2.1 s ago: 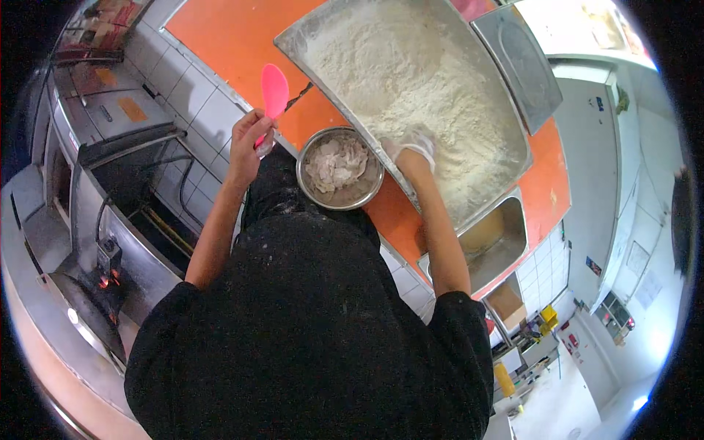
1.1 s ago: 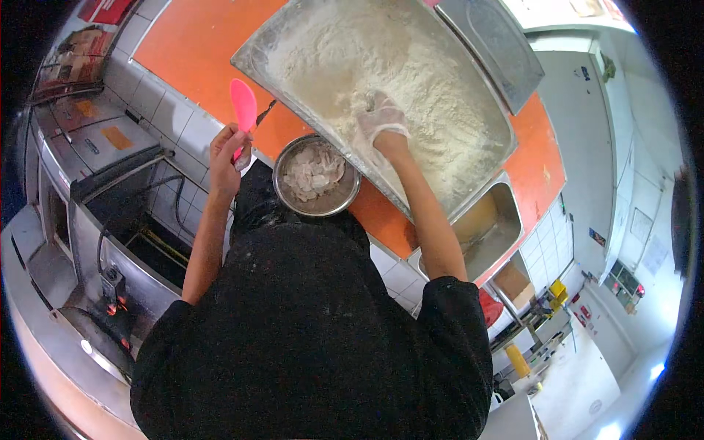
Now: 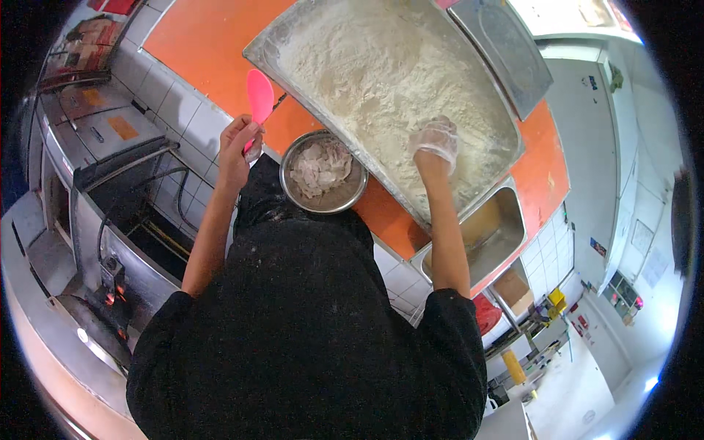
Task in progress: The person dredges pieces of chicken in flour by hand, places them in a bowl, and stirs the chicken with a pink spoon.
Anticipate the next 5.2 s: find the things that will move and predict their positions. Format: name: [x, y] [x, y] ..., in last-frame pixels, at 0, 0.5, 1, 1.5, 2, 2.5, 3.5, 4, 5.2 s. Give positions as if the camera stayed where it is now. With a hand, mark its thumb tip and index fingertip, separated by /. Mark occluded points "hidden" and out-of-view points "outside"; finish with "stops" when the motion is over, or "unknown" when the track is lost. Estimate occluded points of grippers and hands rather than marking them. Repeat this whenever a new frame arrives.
pink plastic spoon: [260, 101] [255, 106] [243, 110] [249, 105] [253, 106] [246, 107] [258, 105] [256, 104] [250, 104]
left hand: [251, 120]/[257, 126] [249, 124]/[255, 131] [238, 130]/[246, 136] [241, 126]/[249, 133] [247, 126]/[252, 133] [241, 128]/[247, 135] [251, 123]/[256, 129] stops
right hand: [418, 129]/[428, 125] [375, 147]/[386, 143] [386, 85]/[391, 82] [348, 89]/[355, 85] [356, 91]/[368, 89] [355, 86]/[358, 85] [346, 182]/[346, 169] [414, 141]/[426, 135] [391, 131]/[393, 115]

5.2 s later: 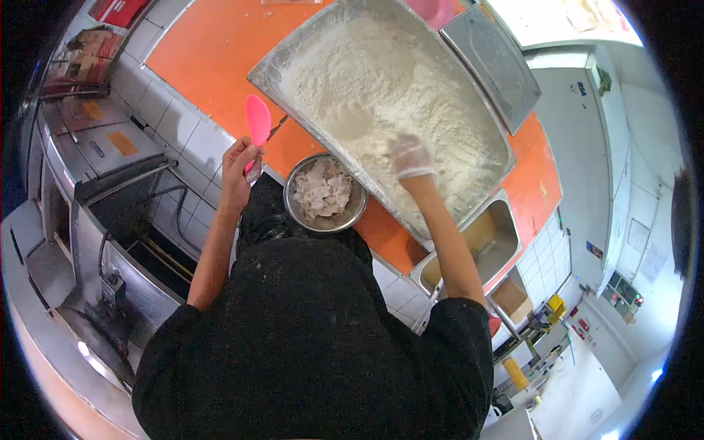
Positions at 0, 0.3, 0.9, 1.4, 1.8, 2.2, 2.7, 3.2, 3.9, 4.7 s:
pink plastic spoon: [257, 124] [268, 122] [258, 120] [236, 131] [246, 126] [275, 125] [390, 120] [441, 143] [468, 202] [456, 213]
left hand: [252, 143]/[259, 149] [260, 140]/[265, 146] [247, 142]/[253, 147] [233, 151]/[239, 158] [241, 145]/[247, 151] [263, 144]/[265, 153] [366, 150]/[362, 144] [411, 158]/[402, 151] [447, 197]/[439, 193] [433, 206]/[425, 195]
right hand: [391, 152]/[393, 136] [384, 104]/[403, 88] [387, 78]/[410, 73] [371, 145]/[372, 123] [393, 154]/[390, 129] [418, 166]/[426, 167] [432, 158]/[421, 161] [439, 182]/[430, 181] [456, 312]/[446, 308] [450, 328]/[441, 332]

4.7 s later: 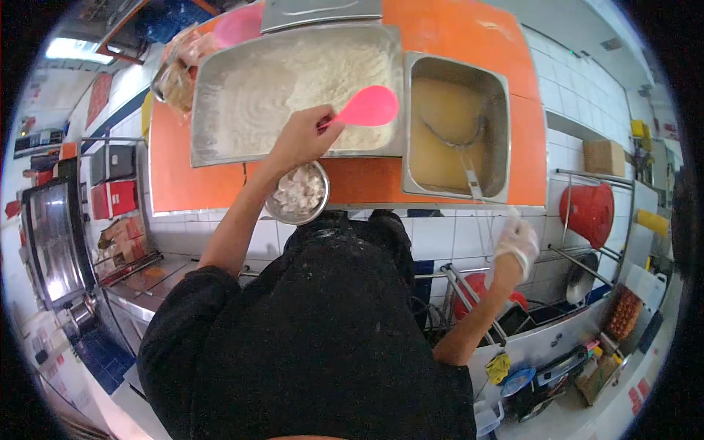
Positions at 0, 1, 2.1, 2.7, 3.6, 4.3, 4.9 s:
pink plastic spoon: [366, 108] [262, 143] [440, 104] [523, 105] [461, 100] [484, 77] [438, 108]
round steel bowl of chicken pieces: [297, 192] [403, 222] [528, 134] [524, 129] [529, 133] stops
left hand: [336, 123]/[328, 124] [260, 163]/[268, 161] [427, 114]/[422, 117] [504, 103]/[491, 100] [441, 106]/[434, 113] [467, 90]/[456, 97] [424, 110]/[415, 111]
right hand: [509, 212]/[511, 225] [432, 242]/[432, 252] [540, 152]/[530, 156] [537, 143]/[527, 150] [541, 149]/[531, 154] stops

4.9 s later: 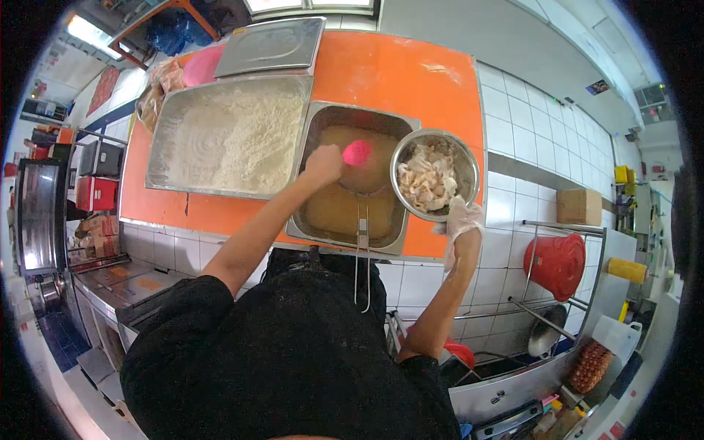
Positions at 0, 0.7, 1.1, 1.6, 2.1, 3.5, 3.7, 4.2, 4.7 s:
pink plastic spoon: [354, 154] [381, 124] [363, 122] [358, 162] [356, 128] [223, 219] [227, 217] [218, 219] [340, 167]
round steel bowl of chicken pieces: [435, 175] [425, 173] [420, 169] [427, 173] [424, 175] [234, 229] [230, 230] [245, 234] [294, 280]
left hand: [338, 155]/[331, 156] [351, 131]/[340, 138] [345, 135]/[336, 139] [345, 166]/[338, 166] [332, 137]/[327, 150] [204, 235]/[205, 227] [208, 227]/[208, 218] [199, 228]/[199, 225] [319, 167]/[313, 168]
right hand: [456, 195]/[445, 200] [451, 190]/[441, 198] [445, 189]/[435, 197] [444, 194]/[435, 203] [444, 194]/[434, 201] [253, 238]/[255, 252] [250, 239]/[250, 252] [264, 242]/[266, 254] [319, 299]/[319, 309]

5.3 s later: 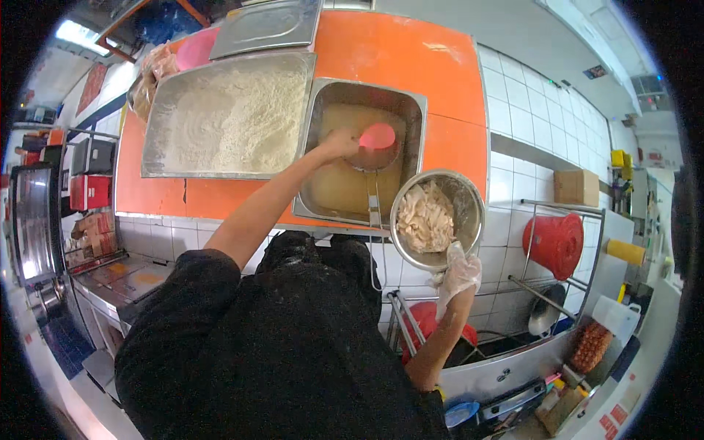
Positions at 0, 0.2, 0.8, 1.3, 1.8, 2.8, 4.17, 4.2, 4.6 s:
pink plastic spoon: [375, 137] [370, 128] [292, 177] [228, 210] [226, 193] [236, 200] [220, 189] [220, 192] [230, 209]
round steel bowl of chicken pieces: [437, 219] [431, 200] [318, 166] [230, 213] [239, 206] [231, 206] stops
left hand: [359, 141]/[355, 145] [344, 132]/[341, 140] [254, 182]/[256, 175] [208, 217]/[210, 211] [212, 210]/[212, 205] [220, 212]/[221, 206] [211, 210]/[212, 205] [212, 209]/[212, 204] [215, 220]/[217, 217]
right hand: [457, 239]/[446, 250] [454, 220]/[444, 233] [351, 178]/[351, 198] [250, 215]/[251, 230] [253, 210]/[255, 224] [254, 208]/[256, 210] stops

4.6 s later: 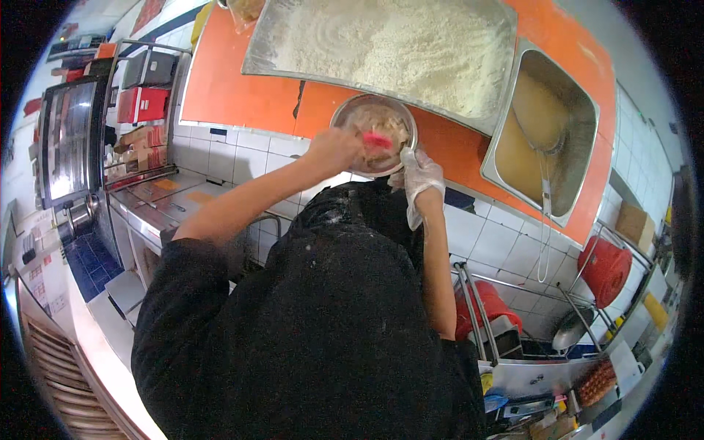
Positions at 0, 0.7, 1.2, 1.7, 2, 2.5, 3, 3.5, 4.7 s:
pink plastic spoon: [375, 140] [379, 141] [376, 147] [369, 120] [358, 106] [364, 118] [351, 137] [378, 135] [360, 102]
round steel bowl of chicken pieces: [374, 135] [375, 134] [375, 138] [368, 128] [357, 126] [363, 125] [357, 127] [370, 133] [374, 135]
left hand: [352, 147]/[352, 144] [349, 144]/[351, 138] [348, 155]/[351, 150] [365, 141]/[368, 130] [339, 119]/[339, 111] [343, 116]/[340, 111] [335, 136]/[333, 131] [351, 140]/[351, 135] [343, 126]/[343, 121]
right hand: [406, 148]/[402, 150] [407, 148]/[403, 151] [408, 154]/[404, 156] [390, 161]/[390, 153] [376, 145]/[380, 144] [385, 141]/[390, 146] [374, 143]/[379, 144] [403, 146]/[395, 153] [403, 146]/[399, 148]

